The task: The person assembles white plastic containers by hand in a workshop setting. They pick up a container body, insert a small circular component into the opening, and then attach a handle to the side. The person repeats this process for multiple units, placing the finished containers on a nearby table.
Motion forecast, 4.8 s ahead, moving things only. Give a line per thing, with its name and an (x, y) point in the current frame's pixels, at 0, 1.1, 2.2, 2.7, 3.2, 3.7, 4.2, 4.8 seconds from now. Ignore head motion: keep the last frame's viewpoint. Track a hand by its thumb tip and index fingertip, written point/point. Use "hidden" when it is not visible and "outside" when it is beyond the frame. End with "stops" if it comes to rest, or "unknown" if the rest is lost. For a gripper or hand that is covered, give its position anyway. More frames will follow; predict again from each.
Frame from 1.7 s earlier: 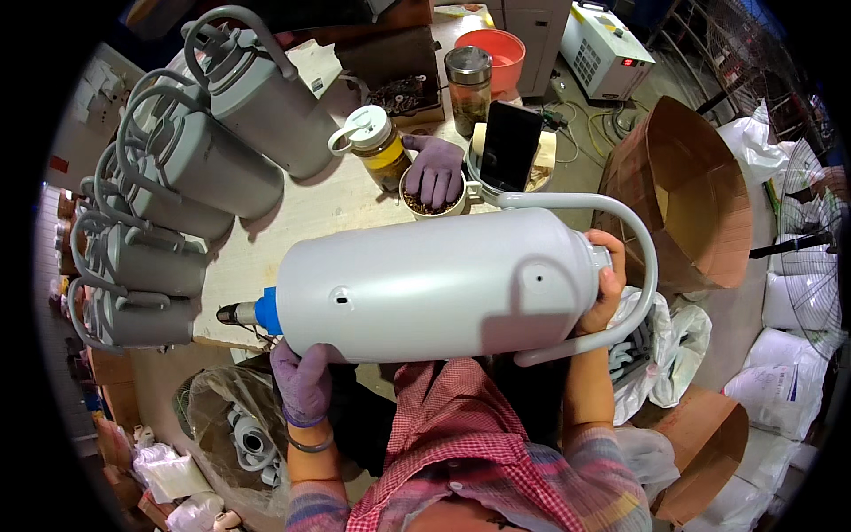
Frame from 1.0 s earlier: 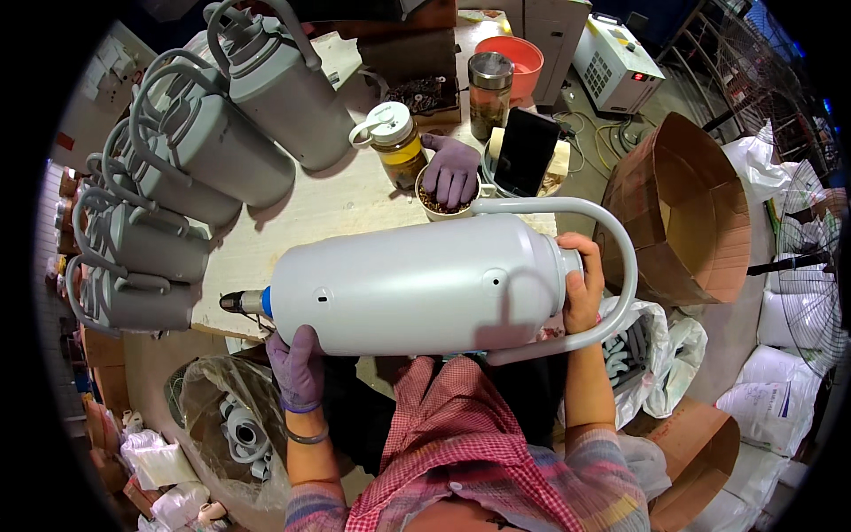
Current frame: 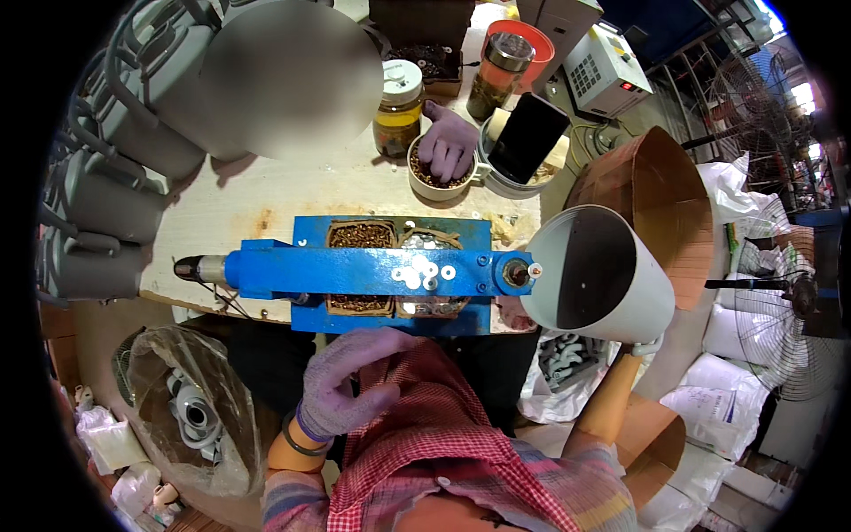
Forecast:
white plastic container body: hidden hidden (425, 264) (429, 261) (385, 257) (298, 240) (347, 233) (381, 218)
curved plastic side handle: hidden hidden hidden hidden hidden hidden (602, 352) (617, 422)
left hand: (405, 394)/(399, 341) (510, 326)/(490, 192) (280, 283)/(287, 260) (283, 280)/(282, 249) (250, 270)/(254, 248) (199, 271)/(191, 232) (225, 262)/(249, 240) (250, 226)/(265, 211)

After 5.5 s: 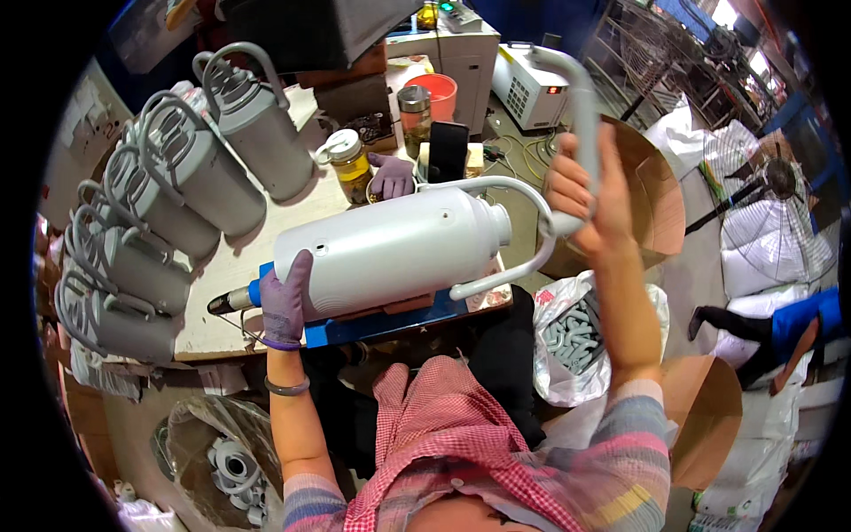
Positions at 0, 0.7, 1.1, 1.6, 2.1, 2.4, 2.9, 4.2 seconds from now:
white plastic container body: (388, 250) (390, 249) (383, 251) (379, 251) (375, 250) (373, 249) (374, 252) (532, 263)
curved plastic side handle: (582, 126) (521, 129) (425, 117) (367, 168) (365, 173) (363, 177) (366, 183) (597, 206)
left hand: (304, 252)/(309, 251) (321, 255)/(328, 257) (316, 254)/(324, 256) (321, 255)/(327, 258) (322, 256)/(327, 258) (321, 259)/(326, 259) (322, 259)/(326, 258) (357, 301)/(350, 301)
right hand: (606, 131)/(572, 147) (504, 148)/(494, 114) (434, 132)/(424, 108) (370, 172)/(365, 163) (370, 177)/(366, 172) (372, 181)/(366, 173) (375, 187)/(368, 179) (599, 221)/(595, 199)

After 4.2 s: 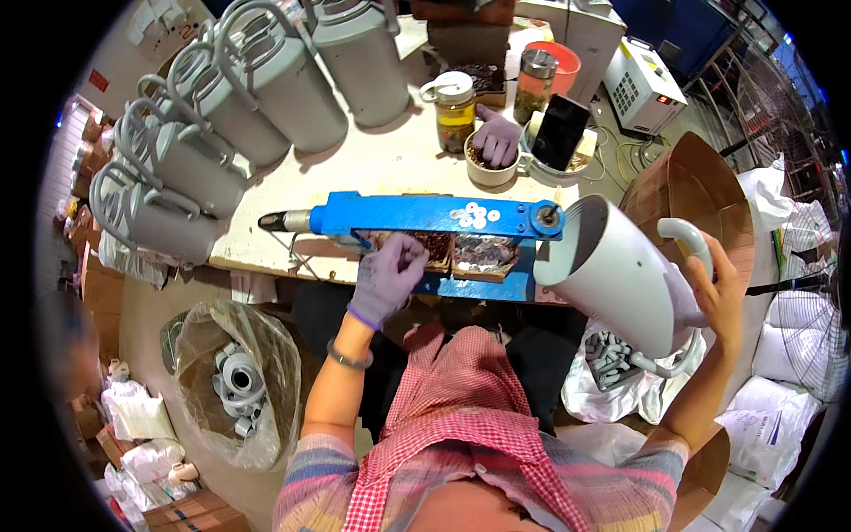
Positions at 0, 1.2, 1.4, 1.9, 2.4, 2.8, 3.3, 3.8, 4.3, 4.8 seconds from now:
white plastic container body: (614, 275) (607, 274) (606, 281) (606, 283) (611, 278) (612, 272) (592, 224) (576, 219) (572, 227) (573, 229)
curved plastic side handle: (694, 243) (679, 256) (677, 261) (674, 266) (668, 262) (670, 252) (623, 159) (599, 175) (586, 202) (589, 201)
left hand: (424, 256)/(416, 254) (523, 223)/(510, 179) (447, 241)/(449, 208) (439, 236)/(441, 218) (545, 213)/(555, 199) (541, 215)/(552, 199) (526, 222)/(522, 226) (528, 215)/(523, 232) (528, 215)/(525, 228) (529, 214)/(527, 226)
right hand: (692, 259)/(693, 235) (672, 272)/(675, 251) (672, 277)/(674, 256) (668, 280)/(671, 261) (662, 278)/(667, 261) (665, 267)/(670, 250) (629, 168)/(642, 170) (587, 170)/(610, 186) (574, 203)/(606, 207) (573, 203)/(605, 204)

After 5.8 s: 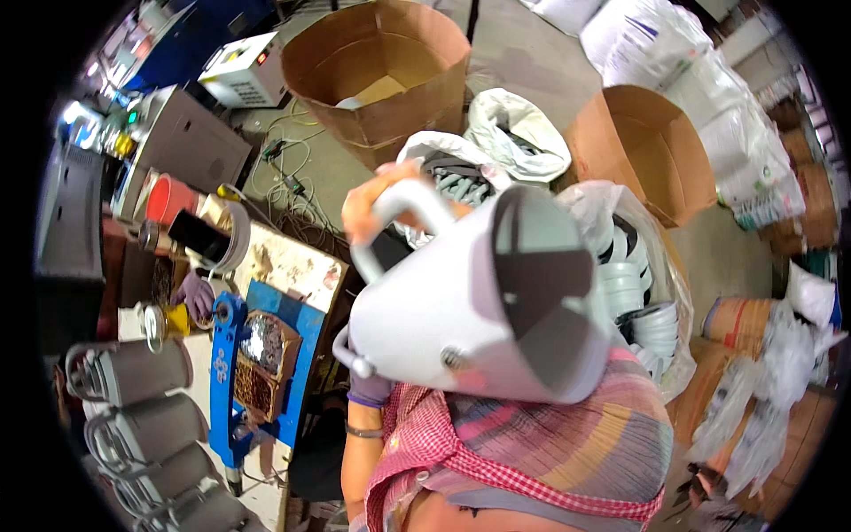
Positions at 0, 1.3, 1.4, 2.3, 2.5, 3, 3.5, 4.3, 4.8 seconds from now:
white plastic container body: (472, 303) (353, 358) (339, 372) (305, 488) outside outside (226, 526) stops
white plastic container body: (144, 428) (144, 428) (144, 428) (144, 428) (144, 428) (144, 428) (148, 427) (372, 245) (416, 140)
curved plastic side handle: (406, 199) (262, 323) (248, 349) (231, 514) (309, 511) (189, 509) (187, 499) stops
round plastic base cap: hidden (446, 207) (383, 236) (297, 338) (276, 416) (255, 505) (253, 493) stops
left hand: (402, 346)/(381, 324) (295, 459)/(283, 441) (298, 473)/(283, 462) outside outside outside outside (271, 423)/(259, 408) (267, 385)/(258, 383)
right hand: (374, 246)/(364, 254) (456, 299)/(449, 235) (382, 374)/(344, 295) (285, 423)/(275, 415) (252, 447)/(264, 448) (132, 460)/(132, 449) unknown

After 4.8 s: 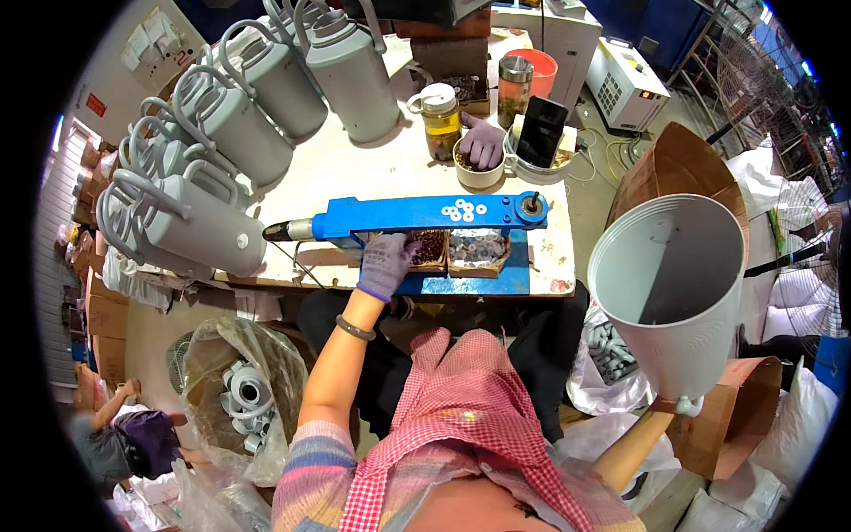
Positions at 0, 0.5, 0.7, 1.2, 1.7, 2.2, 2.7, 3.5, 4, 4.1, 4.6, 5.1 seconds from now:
white plastic container body: (669, 293) (634, 286) (615, 295) (610, 297) (614, 327) (614, 320) (620, 303) (617, 267) (466, 239) (458, 240) (457, 247) (423, 231)
small metal washer: hidden hidden hidden hidden hidden (494, 263) (530, 203) (536, 195) hidden hidden hidden hidden
left hand: (414, 247)/(410, 236) (521, 204)/(516, 182) (535, 200)/(530, 178) (532, 202)/(521, 175) (472, 252)/(468, 240) (491, 269)/(494, 259) (511, 199)/(531, 183) (519, 237)/(516, 199) (376, 241)/(381, 239) (367, 243)/(372, 239) (367, 246)/(371, 241) (335, 225)/(341, 217)
right hand: (707, 353)/(705, 341) (690, 342)/(689, 331) (687, 347)/(686, 336) (689, 349)/(689, 338) (691, 361)/(692, 350) (689, 358)/(691, 347) (687, 356)/(689, 345) (723, 284)/(711, 270) (604, 201)/(592, 194) (596, 201)/(586, 193) (588, 212)/(580, 200) (601, 354)/(599, 363)

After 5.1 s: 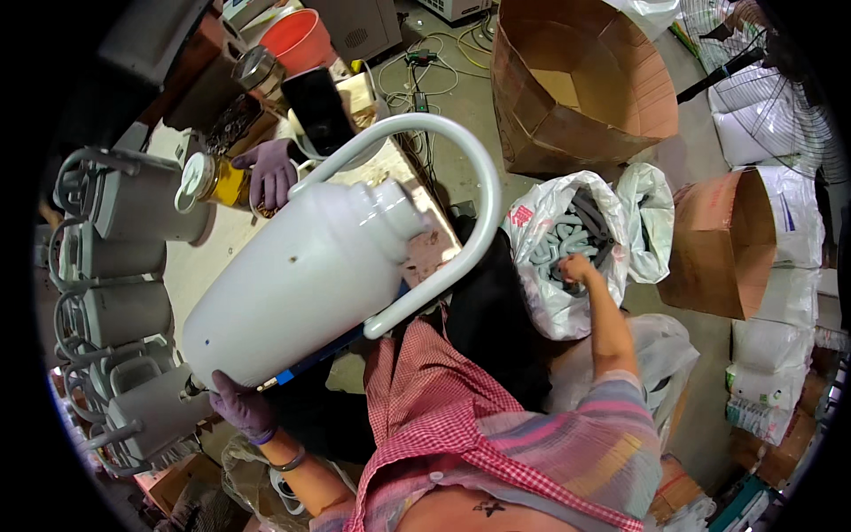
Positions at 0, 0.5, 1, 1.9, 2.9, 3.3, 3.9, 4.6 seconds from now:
white plastic container body: (295, 282) (269, 305) (277, 274) (281, 273) (293, 286) (275, 309) (262, 313) (261, 314)
curved plastic side handle: hidden hidden (573, 266) (638, 283) (646, 230) (140, 218) (181, 260) (190, 279)
left hand: (210, 378)/(213, 356) (198, 399)/(203, 369) (205, 374)/(208, 350) (213, 366)/(212, 343) (230, 359)/(233, 342) (229, 361)/(236, 344) (235, 361)/(239, 348) (236, 359)/(239, 348)
right hand: (554, 260)/(558, 269) (525, 263)/(535, 260) (570, 274)/(569, 283) (637, 268)/(623, 264) (633, 235)/(647, 218) (144, 228)/(214, 237) (176, 277)/(230, 249) (185, 300)/(231, 269)

